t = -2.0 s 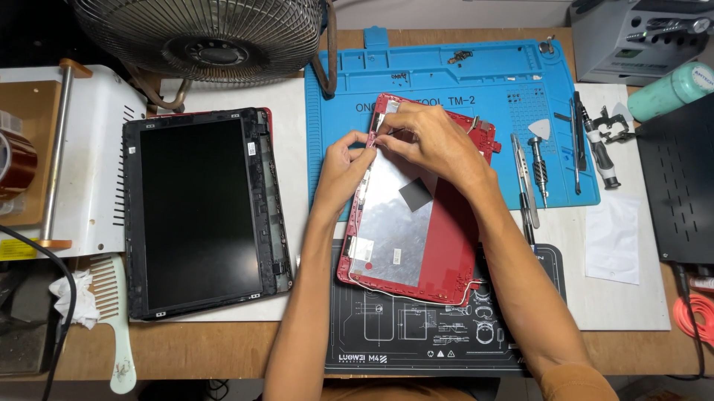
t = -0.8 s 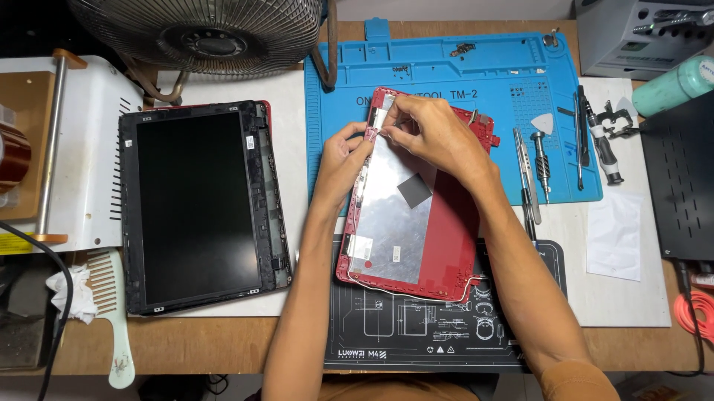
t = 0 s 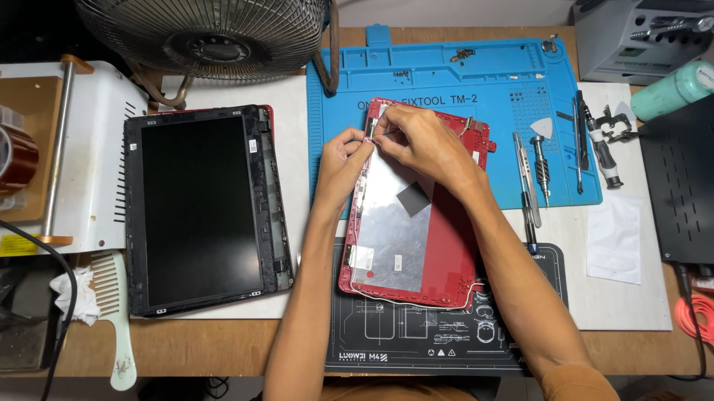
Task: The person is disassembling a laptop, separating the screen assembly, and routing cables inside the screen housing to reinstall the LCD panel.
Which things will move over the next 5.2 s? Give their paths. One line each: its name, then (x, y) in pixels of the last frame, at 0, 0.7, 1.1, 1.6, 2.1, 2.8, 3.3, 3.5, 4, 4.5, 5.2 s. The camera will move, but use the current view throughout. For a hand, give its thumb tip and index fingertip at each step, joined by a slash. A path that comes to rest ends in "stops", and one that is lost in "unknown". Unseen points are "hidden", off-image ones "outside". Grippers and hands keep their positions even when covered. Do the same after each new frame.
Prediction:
red laptop lid with silver foil: (414, 203) (414, 204) (415, 205) (414, 207) (415, 215) (417, 218) (417, 222) (417, 222) (418, 222) (418, 224) (419, 231)
left hand: (371, 149)/(376, 145) (370, 152)/(378, 147) (368, 151)/(370, 119) (368, 149)/(373, 116) (372, 141)/(372, 129) (369, 148)/(370, 135) (369, 147)/(377, 131) (369, 146)/(376, 132) (369, 143)/(375, 134) (371, 143)/(375, 113) (373, 143)/(377, 122)
right hand: (379, 146)/(385, 139) (379, 137)/(385, 131) (384, 138)/(388, 133) (388, 134)/(390, 129) (383, 137)/(383, 135) (386, 132)/(388, 130) (377, 133)/(378, 131) (379, 136)/(383, 135) (379, 137)/(370, 131) (384, 130)/(385, 126) (380, 137)/(380, 136)

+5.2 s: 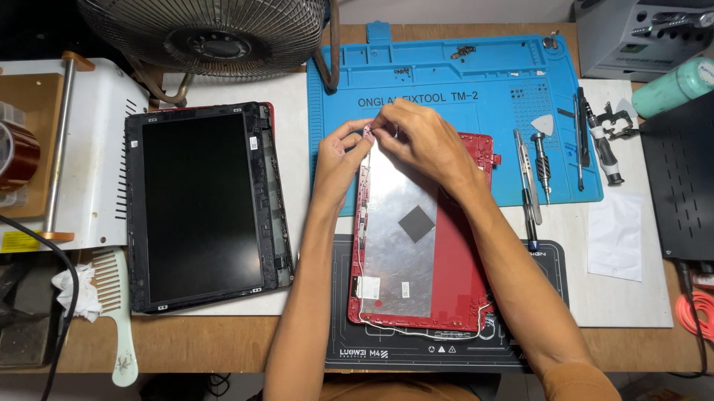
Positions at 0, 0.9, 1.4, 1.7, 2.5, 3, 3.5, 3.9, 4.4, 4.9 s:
red laptop lid with silver foil: (418, 227) (420, 226) (413, 218) (413, 218) (429, 235) (432, 240) stops
thin display cable with connector: hidden (457, 189) (453, 182) (458, 177) (480, 94) (481, 96) (475, 98) (474, 99) stops
left hand: (372, 140)/(376, 119) (364, 141)/(370, 123) (355, 135)/(361, 115) (355, 135)/(360, 117) (381, 140)/(390, 131) (387, 151)/(396, 135) (379, 151)/(391, 133) (382, 152)/(390, 135) (382, 155)/(392, 137) (386, 146)/(392, 138)
right hand: (380, 134)/(380, 133) (438, 173)/(448, 179) (448, 172)/(457, 177) (454, 181)/(465, 181) (446, 76)/(468, 84) (408, 140)/(405, 132) (403, 143)/(403, 139) (398, 146)/(400, 142) (392, 146)/(393, 143) (393, 140)/(396, 138)

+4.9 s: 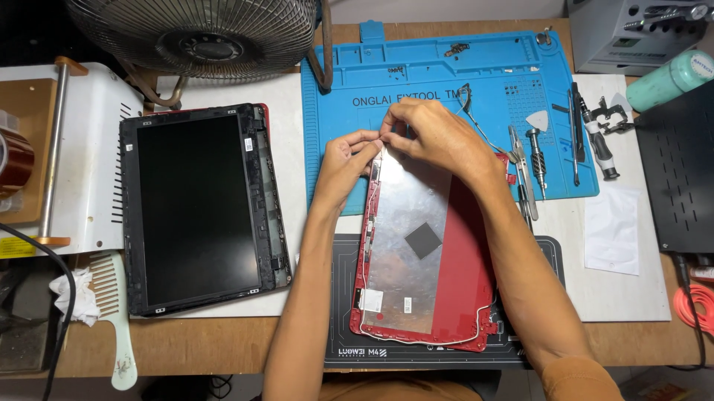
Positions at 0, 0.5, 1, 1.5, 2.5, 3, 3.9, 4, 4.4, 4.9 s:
left hand: (382, 145)/(388, 137) (379, 146)/(384, 140) (378, 147)/(387, 137) (375, 146)/(384, 139) (375, 150)/(383, 142) (380, 150)/(386, 141) (378, 152)/(385, 141) (377, 154)/(384, 142) (376, 155)/(384, 145) (375, 152)/(377, 148)
right hand: (389, 139)/(391, 137) (389, 143)/(390, 139) (394, 138)/(395, 134) (394, 147)/(394, 145) (389, 161)/(393, 159) (393, 152)/(395, 149) (398, 149)/(398, 145) (397, 147)/(397, 142) stops

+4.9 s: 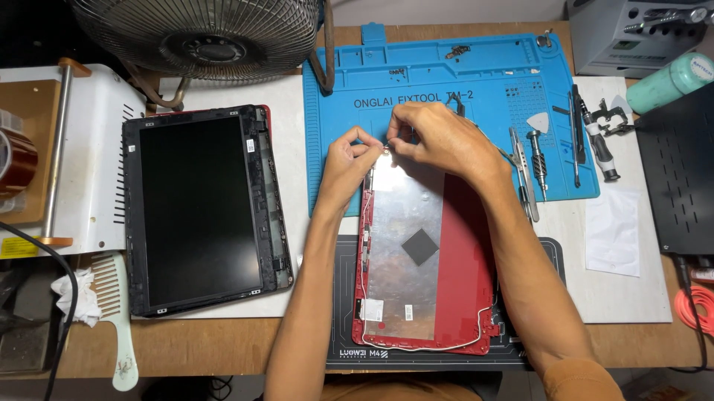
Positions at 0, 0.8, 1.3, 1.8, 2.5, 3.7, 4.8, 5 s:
red laptop lid with silver foil: (426, 248) (418, 229) stops
thin display cable with connector: (459, 105) (451, 114) (478, 136) (479, 138) (478, 138) (479, 141) hidden hidden
left hand: (376, 153)/(378, 150) (355, 142)/(352, 136) (358, 139)/(356, 132) (357, 145)/(357, 138) (358, 147)/(357, 139) (363, 142)/(360, 136) (377, 146)/(381, 132) (376, 146)/(380, 134)
right hand: (397, 148)/(397, 142) (387, 147)/(385, 144) (389, 140)/(385, 141) (387, 137)/(385, 135) (385, 144)/(382, 141) (386, 139)/(386, 138) (400, 142)/(408, 141) (399, 146)/(405, 144)

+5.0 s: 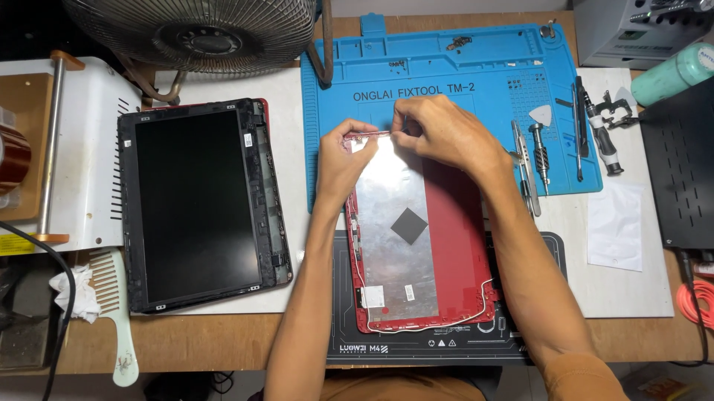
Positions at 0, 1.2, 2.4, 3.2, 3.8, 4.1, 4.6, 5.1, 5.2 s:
red laptop lid with silver foil: (417, 227) (418, 228) (414, 229) (413, 226) (415, 216) (415, 213) (415, 213) (412, 222) (410, 225)
thin display cable with connector: hidden (504, 150) hidden (462, 113) (466, 113) (499, 149) (502, 149) (492, 142) (483, 137)
left hand: (375, 140)/(379, 128) (372, 141)/(377, 133) (382, 136)/(382, 136) (379, 136)/(377, 135) (369, 129)/(369, 129) (365, 126)/(365, 126) (365, 126)/(365, 128) (374, 134)/(372, 138) (376, 137)/(378, 138)
right hand: (398, 140)/(404, 138) (400, 136)/(407, 141) (409, 130)/(413, 128) (393, 139)/(402, 141) (395, 129)/(400, 126) (402, 121)/(405, 118) (402, 120)/(405, 116) (395, 131)/(400, 130) (391, 133)/(397, 133)

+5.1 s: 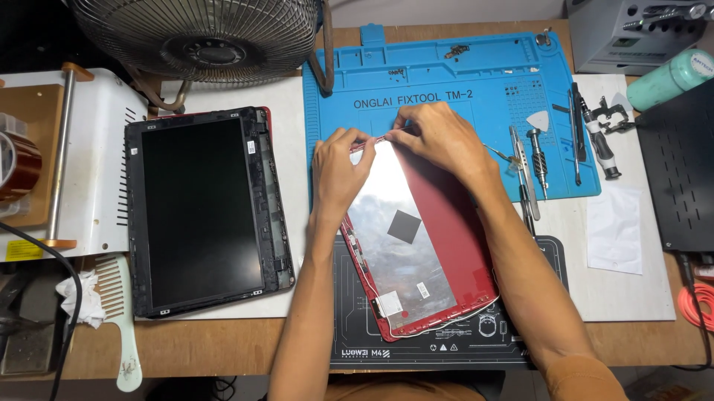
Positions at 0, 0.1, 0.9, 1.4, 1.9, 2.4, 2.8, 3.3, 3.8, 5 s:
thin display cable with connector: (489, 147) (480, 142) (455, 108) (410, 184) (406, 197) (404, 192) (402, 187) (409, 192) (409, 193) (409, 174)
left hand: (373, 140)/(372, 144) (375, 143)/(378, 145) (367, 141)/(372, 142) (367, 141)/(372, 142) (367, 140)/(372, 140) (364, 141)/(373, 141) (365, 143)/(373, 140) (366, 143)/(370, 143) (364, 143)/(368, 147) (343, 139)/(347, 147)
right hand: (393, 137)/(399, 136) (390, 139)/(396, 139) (429, 123)/(437, 119) (425, 184)/(420, 192) (401, 138)/(400, 137) (390, 138)/(390, 136) (385, 134)/(388, 133) (386, 143)/(393, 145) (388, 142)/(391, 141) (387, 146)/(388, 140)

